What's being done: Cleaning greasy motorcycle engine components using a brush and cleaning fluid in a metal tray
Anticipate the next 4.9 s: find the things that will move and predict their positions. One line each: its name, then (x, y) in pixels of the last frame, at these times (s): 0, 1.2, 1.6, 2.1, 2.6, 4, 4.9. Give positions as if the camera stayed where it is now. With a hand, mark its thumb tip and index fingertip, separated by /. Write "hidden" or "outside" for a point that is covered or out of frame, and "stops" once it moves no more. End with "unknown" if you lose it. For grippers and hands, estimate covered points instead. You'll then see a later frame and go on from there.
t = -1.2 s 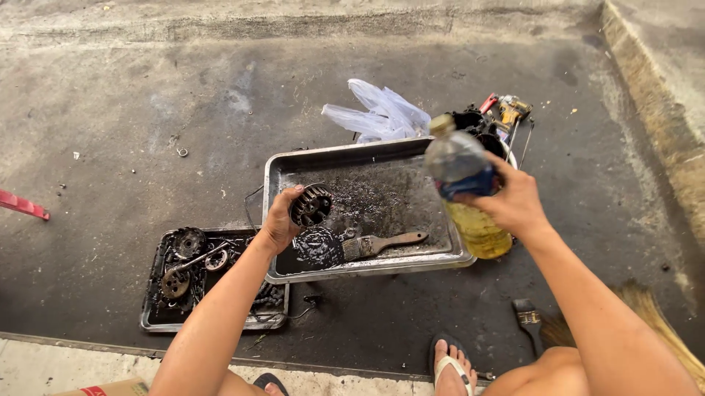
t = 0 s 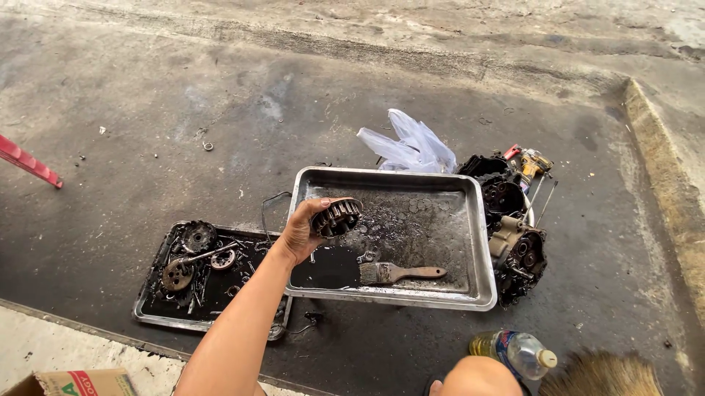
wooden-handled paintbrush: (400, 273) (392, 260) (373, 264) (366, 249) (373, 246) (373, 241) (360, 243)
left hand: (326, 204)/(350, 198) (333, 208)/(341, 209) (344, 201)/(346, 203) (344, 207)/(343, 211) (339, 199)/(338, 208) (335, 202)/(338, 207) (332, 197)/(334, 207)

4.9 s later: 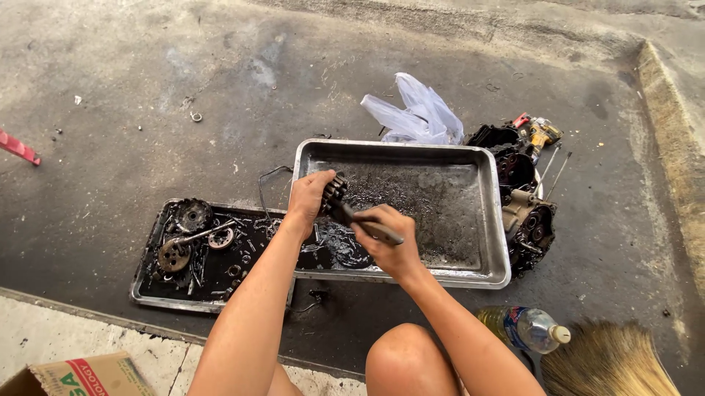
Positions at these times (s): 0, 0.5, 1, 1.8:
round toothed metal clutch hub: (333, 192) (331, 192) (334, 192) (340, 207)
wooden-handled paintbrush: (367, 224) (372, 222) (384, 237) (389, 261)
left hand: (333, 174)/(334, 184) (333, 174)/(333, 183) (330, 174)/(332, 184) (329, 178)/(358, 190)
right hand: (354, 226)/(357, 219) (358, 224)/(362, 215) (372, 240)/(377, 233) (493, 337)/(538, 348)

